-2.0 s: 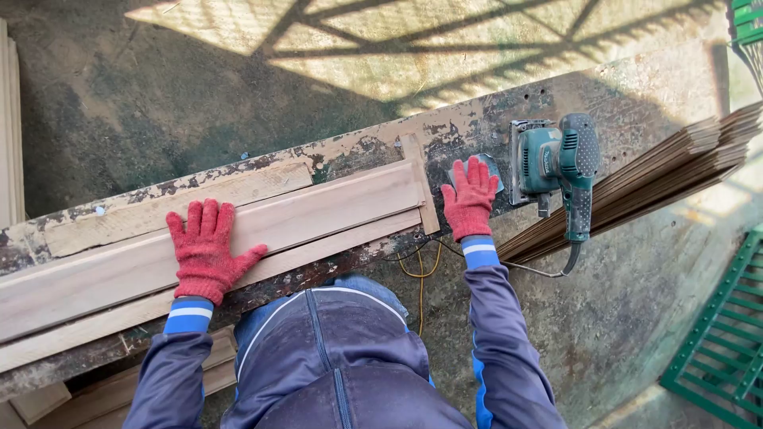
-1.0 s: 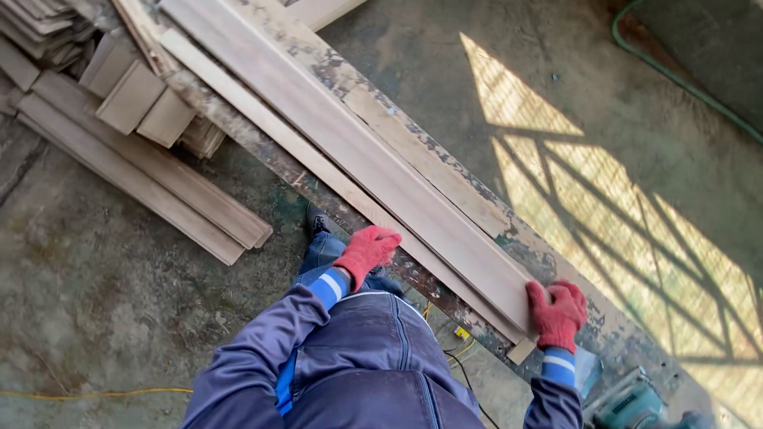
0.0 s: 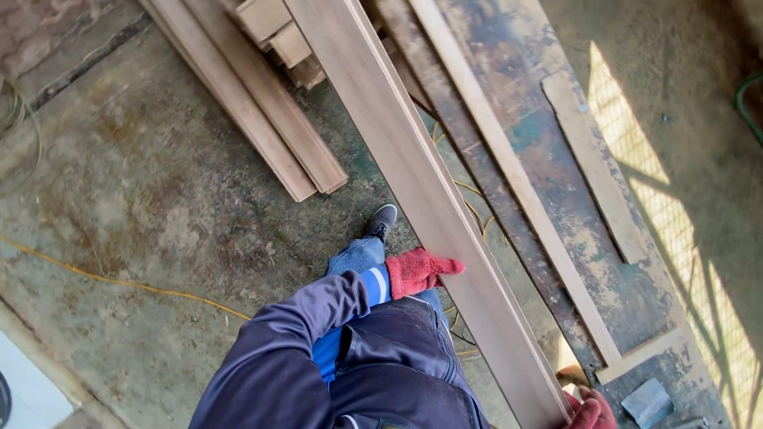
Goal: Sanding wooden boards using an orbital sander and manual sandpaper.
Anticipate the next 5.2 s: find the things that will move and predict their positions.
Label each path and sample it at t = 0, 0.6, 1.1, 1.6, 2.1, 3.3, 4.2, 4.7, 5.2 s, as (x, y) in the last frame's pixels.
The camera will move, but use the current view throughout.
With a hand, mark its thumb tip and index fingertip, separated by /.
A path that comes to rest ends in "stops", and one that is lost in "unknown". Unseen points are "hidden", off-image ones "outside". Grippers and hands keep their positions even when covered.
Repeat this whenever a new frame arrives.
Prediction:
long pale wooden board: (411, 179) (342, 229) (304, 158) (270, 94) (265, 81) (248, 55) stops
left hand: (455, 269)/(458, 261) (360, 235)/(365, 237) (333, 213)/(335, 217) (301, 167)/(295, 169) (214, 262)/(209, 262) (251, 219)/(248, 208) (540, 366)/(548, 356) (561, 387)/(573, 371) (560, 405)/(568, 383)
right hand: (599, 401)/(585, 390) (462, 358)/(462, 355) (374, 260)/(389, 259) (329, 178)/(341, 183) (327, 160)/(336, 160) (398, 310)/(397, 306) outside outside outside

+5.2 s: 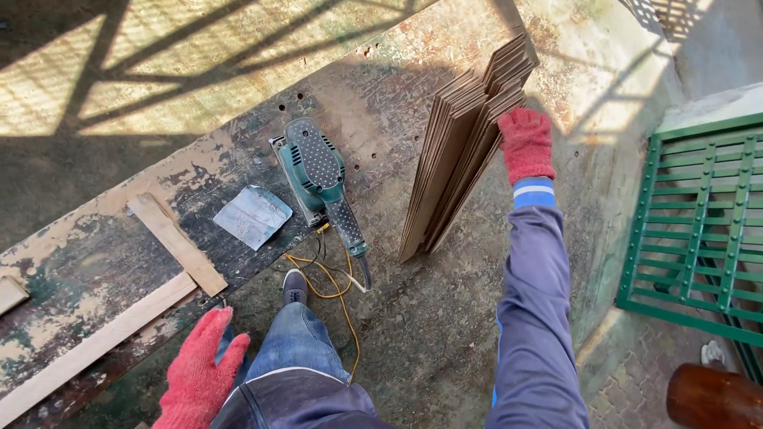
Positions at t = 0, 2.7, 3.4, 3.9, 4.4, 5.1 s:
long pale wooden board: (479, 161) outside outside outside outside outside
teal orbital sander: (311, 169) (311, 169) (311, 169) (311, 169) (322, 179) (332, 175)
left hand: (242, 344)/(228, 316) outside outside outside outside outside
right hand: (508, 142)/(504, 119) (195, 283)/(217, 256) (50, 327)/(61, 278) (38, 338)/(58, 284) (246, 250)/(273, 213) (309, 226)/(321, 224)

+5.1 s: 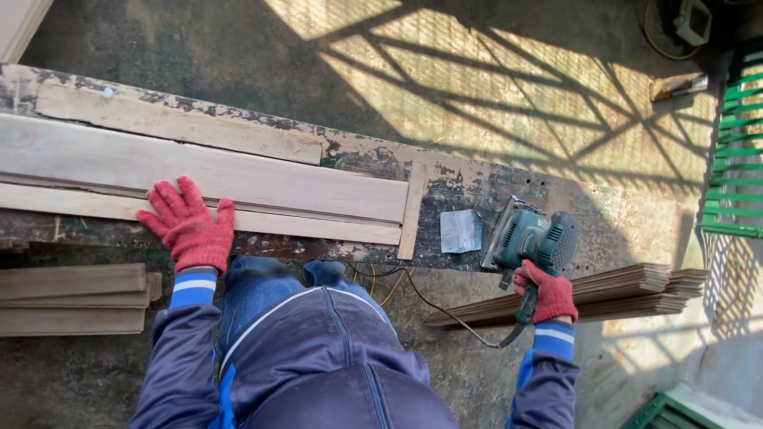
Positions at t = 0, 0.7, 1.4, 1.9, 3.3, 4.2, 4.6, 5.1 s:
long pale wooden board: (161, 167) (80, 146) (61, 146) (69, 143) (63, 142) (74, 136) (74, 130) (112, 131)
teal orbital sander: (533, 240) (466, 268) (235, 192) (244, 182) (287, 169) (191, 155) (298, 155) (240, 136)
left hand: (228, 201)/(180, 178) (225, 220)/(201, 185) (153, 198)/(124, 169) (124, 154)/(79, 134) (125, 148)/(80, 126) (125, 143)/(86, 122) (128, 140)/(88, 119) (127, 137)/(80, 110)
right hand: (528, 263)/(527, 267) (472, 302)/(470, 297) (294, 232)/(318, 218) (297, 223)/(325, 203) (324, 217)/(354, 206) (251, 203)/(283, 187) (339, 201)/(353, 210) (283, 185)/(313, 176)

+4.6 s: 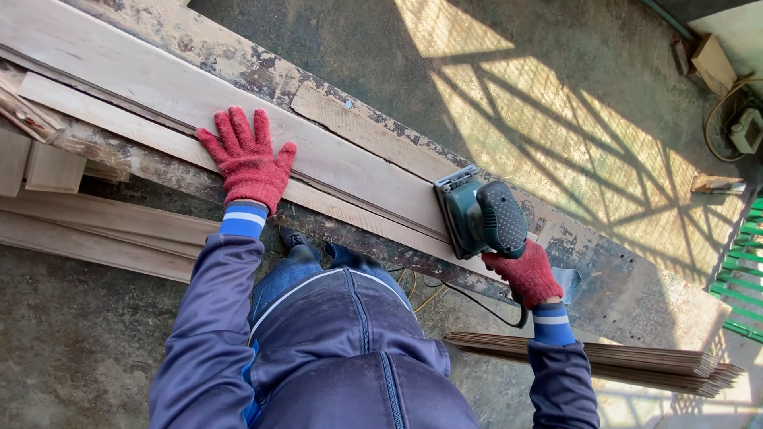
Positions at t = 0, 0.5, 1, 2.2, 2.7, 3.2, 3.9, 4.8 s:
long pale wooden board: (256, 129) (308, 141) (341, 151) (351, 157) (305, 139) (283, 139) (299, 190) (299, 190)
teal orbital sander: (483, 216) (437, 191) (439, 199) (503, 227) (457, 205) (387, 175) (305, 139) (274, 103)
left hand: (292, 145)/(257, 114) (295, 142)/(255, 105) (312, 144)/(254, 113) (341, 161)/(272, 117) (315, 170)/(308, 134) (309, 181)/(304, 156) (277, 200)/(285, 197) (307, 126)/(323, 134)
right hand: (482, 253)/(491, 263) (444, 230)/(460, 223) (458, 240)/(467, 228) (523, 271)/(530, 250) (467, 241)/(483, 227) (397, 214)/(421, 199) (311, 180)/(345, 165) (312, 144)/(327, 131)

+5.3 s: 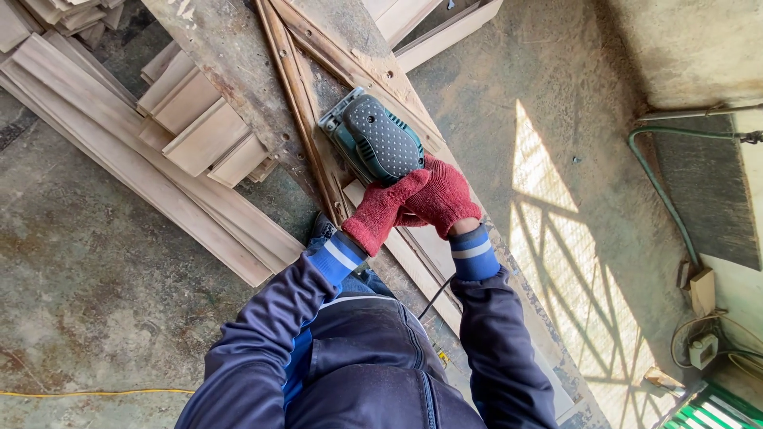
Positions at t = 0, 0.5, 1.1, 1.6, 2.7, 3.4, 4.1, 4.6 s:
teal orbital sander: (373, 137) (390, 131) (375, 147) (410, 185) (479, 252) (420, 205) (359, 138) (353, 129)
left hand: (428, 172)/(420, 181) (436, 171)/(430, 180) (423, 180)/(418, 188) (456, 223)/(447, 230) (514, 292)/(502, 302) (472, 247)/(452, 248) (415, 178)/(401, 182) (416, 168)/(398, 174)
right hand: (404, 176)/(407, 163) (420, 173)/(421, 173) (406, 188)/(409, 182) (435, 227)/(437, 216) (492, 301)/(498, 292) (437, 248)/(447, 239) (387, 182)/(393, 171) (383, 171)/(387, 163)

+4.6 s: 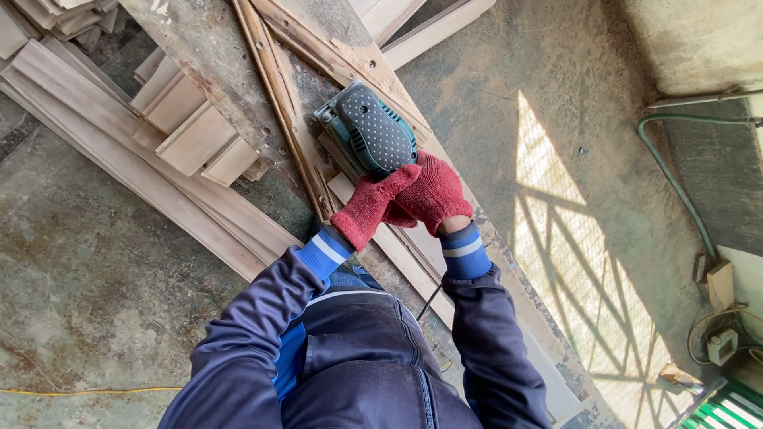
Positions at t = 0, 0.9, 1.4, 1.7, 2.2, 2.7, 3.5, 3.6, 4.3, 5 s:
teal orbital sander: (367, 129) (461, 228) (502, 268) (499, 264) (452, 214) (393, 144) (359, 106) (371, 121) (385, 153) (394, 153)
left hand: (429, 169)/(410, 175) (501, 274)/(479, 281) (532, 318)/(502, 327) (528, 314)/(501, 324) (486, 257)/(466, 267) (440, 189)/(429, 193) (414, 148)/(404, 155) (424, 165)/(412, 169) (436, 194)/(422, 204) (441, 197)/(427, 199)
right hand: (396, 171)/(400, 164) (469, 277)/(479, 271) (507, 315)/(508, 314) (506, 315)/(509, 313) (469, 256)/(473, 256) (413, 192)/(419, 183) (382, 152)/(389, 149) (395, 168)/(401, 167) (402, 203)/(415, 194) (414, 197)/(420, 194)

